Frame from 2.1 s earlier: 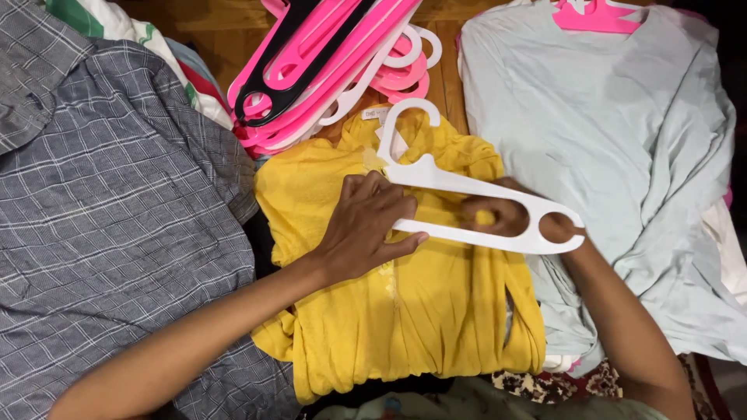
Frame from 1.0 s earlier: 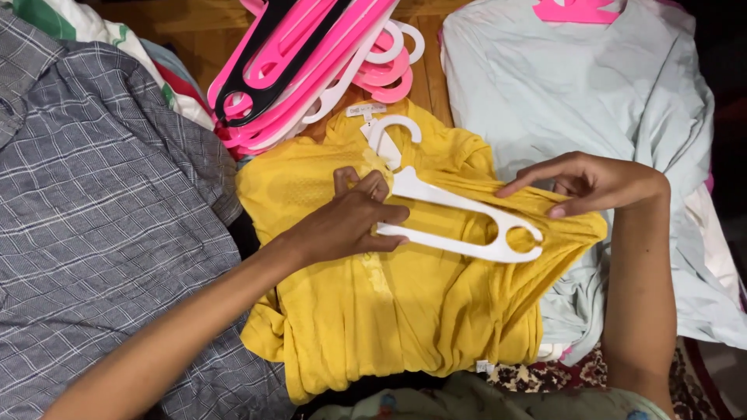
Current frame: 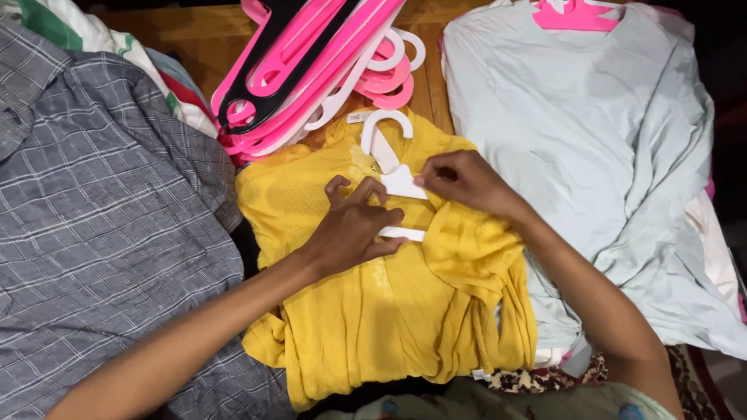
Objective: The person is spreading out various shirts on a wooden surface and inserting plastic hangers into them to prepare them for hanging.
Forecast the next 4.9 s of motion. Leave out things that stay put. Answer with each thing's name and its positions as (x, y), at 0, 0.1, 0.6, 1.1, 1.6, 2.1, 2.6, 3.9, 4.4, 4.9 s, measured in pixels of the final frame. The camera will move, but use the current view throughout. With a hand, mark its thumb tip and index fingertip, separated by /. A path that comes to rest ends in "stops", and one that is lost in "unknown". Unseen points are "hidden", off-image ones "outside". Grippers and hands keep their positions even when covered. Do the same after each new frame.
yellow cardigan: (391, 280) (389, 280) (390, 281) (393, 279) (403, 298) (395, 278) (397, 261) (404, 277) stops
white plastic hanger: (400, 184) (402, 185) (394, 181) (390, 171) (410, 190) (386, 144) (390, 124) (426, 170) (432, 167) (432, 168)
left hand: (402, 239)/(400, 226) (402, 240)/(400, 226) (405, 234)/(399, 219) (405, 223)/(390, 214) (427, 251)/(413, 234) (408, 203)/(389, 191) (406, 170)/(398, 170) (404, 194)/(408, 210) (414, 201)/(403, 193) (386, 192)/(374, 193)
right hand: (421, 186)/(422, 184) (427, 180)/(426, 187) (431, 210)/(426, 208) (493, 243)/(497, 220) (536, 212)/(527, 209) (519, 185)/(525, 200) (472, 188)/(479, 190) (506, 154)/(493, 141) (465, 171)/(466, 165) (467, 172)/(469, 168)

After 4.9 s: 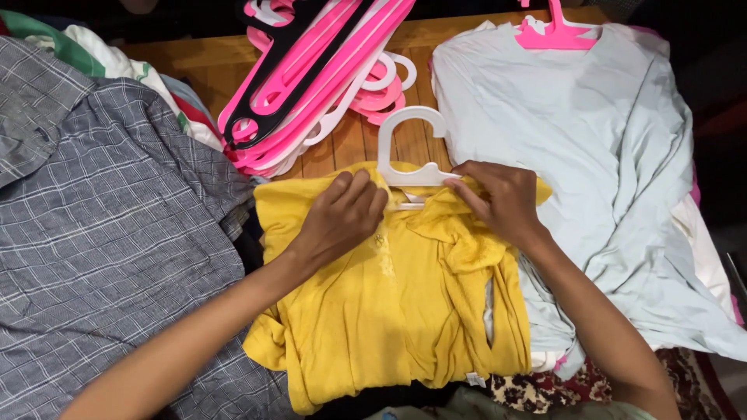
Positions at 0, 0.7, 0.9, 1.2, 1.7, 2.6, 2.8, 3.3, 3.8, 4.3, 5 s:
yellow cardigan: (394, 280) (396, 275) (394, 275) (393, 265) (395, 279) (395, 276) (394, 276) (397, 286) (397, 279) (396, 256) (377, 231)
white plastic hanger: (420, 177) (447, 160) (454, 155) (463, 148) (432, 171) (440, 167) (442, 162) (422, 188) (410, 173) (365, 125) (288, 58)
left hand: (377, 200)/(366, 201) (288, 174)/(291, 160) (284, 165)/(283, 164) (262, 146)/(265, 145) (310, 174)/(310, 153) (306, 165)/(302, 170) (291, 157)/(291, 163) (352, 207)/(341, 201) (343, 199)/(325, 196) (311, 164)/(287, 161) (258, 112)/(240, 123)
right hand: (452, 180)/(455, 176) (479, 161)/(486, 163) (487, 157)/(494, 159) (496, 151)/(502, 156) (471, 166)/(480, 168) (481, 170)/(486, 166) (485, 168)/(491, 164) (463, 181)/(470, 174) (507, 168)/(506, 165) (500, 145)/(547, 109) (454, 242)/(478, 244)

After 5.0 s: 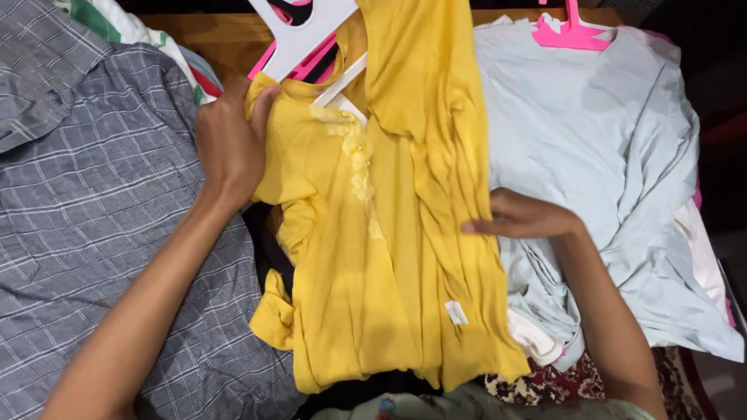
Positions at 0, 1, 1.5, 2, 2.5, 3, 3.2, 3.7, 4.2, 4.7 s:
yellow cardigan: (391, 216) (388, 193) (381, 212) (383, 205) (394, 195) (426, 192) (528, 227) (720, 208) (661, 94) (574, 100)
white plastic hanger: (313, 35) (362, 69) (383, 91) (373, 81) (368, 76) (413, 102) (506, 170) (715, 119) outside (576, 19)
left hand: (279, 89)/(259, 99) (318, 125)/(307, 116) (332, 138)/(319, 123) (323, 130)/(308, 128) (318, 124)/(303, 126) (325, 147)/(331, 135) (372, 185)/(358, 178) (549, 93)/(573, 83) outside (518, 30)/(511, 16)
right hand: (466, 231)/(488, 234) (462, 213)/(449, 193) (359, 327)/(321, 314) (380, 326)/(384, 328) (432, 294)/(459, 239) (484, 290)/(513, 236) (602, 266)/(661, 224) outside outside (676, 61)/(671, 69)

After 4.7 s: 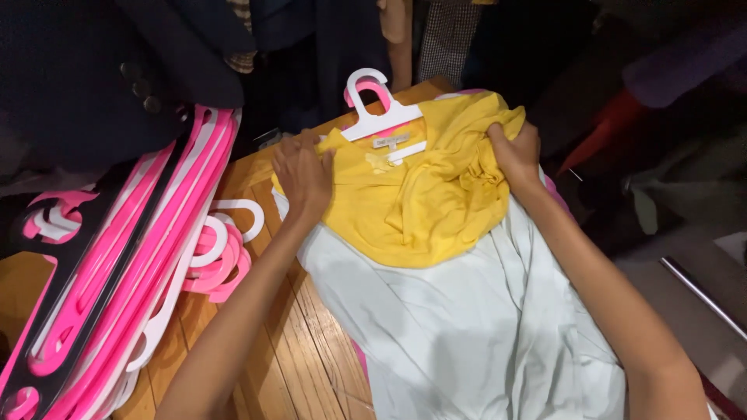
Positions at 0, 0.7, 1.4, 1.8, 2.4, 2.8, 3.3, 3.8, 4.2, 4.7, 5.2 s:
yellow cardigan: (420, 192) (446, 220) (447, 307) (442, 308) (453, 324) (454, 324) (474, 325) (487, 348) (494, 352) (508, 361) (509, 355)
white plastic hanger: (383, 120) (382, 136) stops
left hand: (331, 153)/(317, 145) (416, 278)/(449, 290) outside/(432, 373) (466, 389)/(452, 364) (424, 415)/(412, 390) outside/(434, 413) outside/(449, 404) outside outside outside outside
right hand: (492, 123)/(495, 128) (567, 197)/(576, 184) (507, 378)/(504, 345) (487, 370)/(461, 337) (570, 357)/(551, 348) (572, 390)/(559, 361) (580, 389)/(600, 342) (602, 391)/(601, 354) outside/(465, 410) (554, 401)/(524, 380) (552, 414)/(533, 411)

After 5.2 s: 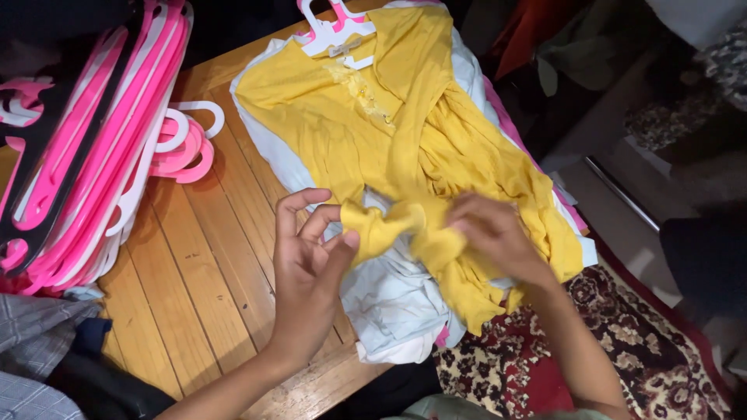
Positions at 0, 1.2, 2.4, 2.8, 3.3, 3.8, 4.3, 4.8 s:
yellow cardigan: (420, 157) (420, 170) (418, 173) (422, 176) (421, 177) (426, 169) (423, 173) (448, 175)
left hand: (356, 234)/(332, 202) (387, 305)/(371, 276) (386, 281)/(383, 257) (437, 282)/(423, 286) (463, 311)/(467, 288) (503, 231)/(507, 206) (511, 172)/(497, 138) (474, 177)/(470, 150)
right hand: (461, 220)/(449, 226) (577, 193)/(580, 185) (524, 224)/(523, 203) (576, 199)/(565, 204) (558, 195)/(538, 192) (644, 183)/(637, 145) (539, 238)/(524, 236) (619, 241)/(591, 237)

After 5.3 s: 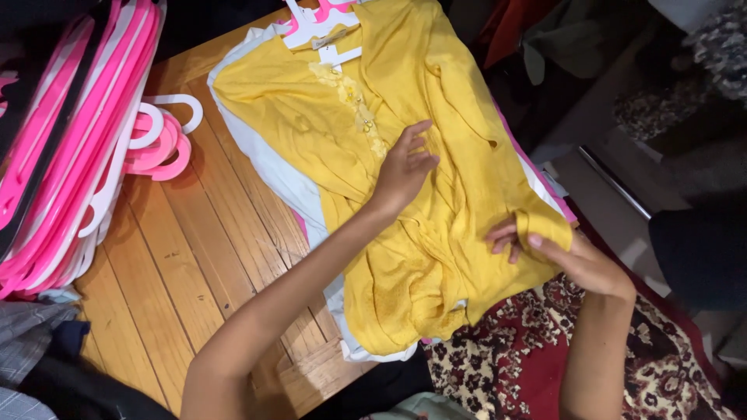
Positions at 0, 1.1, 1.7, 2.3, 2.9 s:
yellow cardigan: (426, 187) (402, 171) (407, 182) (424, 206) (404, 188)
left hand: (440, 158)/(432, 124) (408, 258)/(419, 232) (379, 311)/(345, 282) (392, 318)/(404, 289) (382, 278)/(375, 251)
right hand: (526, 239)/(492, 236) (506, 226)/(519, 207) (546, 239)/(532, 219) (590, 230)/(567, 206) (480, 228)/(488, 210)

